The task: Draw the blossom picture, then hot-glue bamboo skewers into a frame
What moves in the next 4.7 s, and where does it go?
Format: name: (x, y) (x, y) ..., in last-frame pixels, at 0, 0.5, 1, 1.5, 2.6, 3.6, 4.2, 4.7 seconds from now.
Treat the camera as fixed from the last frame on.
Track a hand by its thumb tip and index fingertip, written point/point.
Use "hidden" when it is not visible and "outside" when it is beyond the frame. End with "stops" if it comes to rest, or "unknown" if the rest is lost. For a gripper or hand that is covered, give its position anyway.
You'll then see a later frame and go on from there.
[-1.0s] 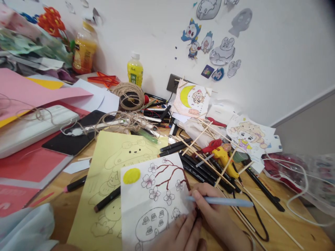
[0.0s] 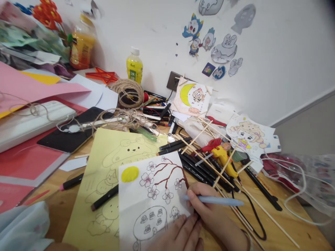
left hand: (200, 245)/(201, 237) (198, 247)/(201, 238) (197, 248)/(201, 239) (199, 249)/(202, 239) outside/(202, 239) stops

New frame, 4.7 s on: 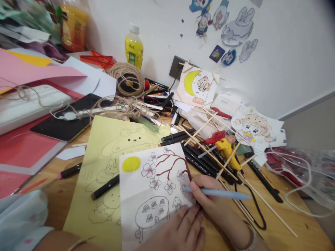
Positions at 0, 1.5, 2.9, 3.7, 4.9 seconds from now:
light blue pen: (217, 193) (218, 195) (219, 195) (218, 196) (218, 200)
right hand: (191, 183)/(194, 198) (191, 187)/(196, 201) (194, 185)/(199, 201) (191, 189)/(202, 204) (190, 192)/(197, 206)

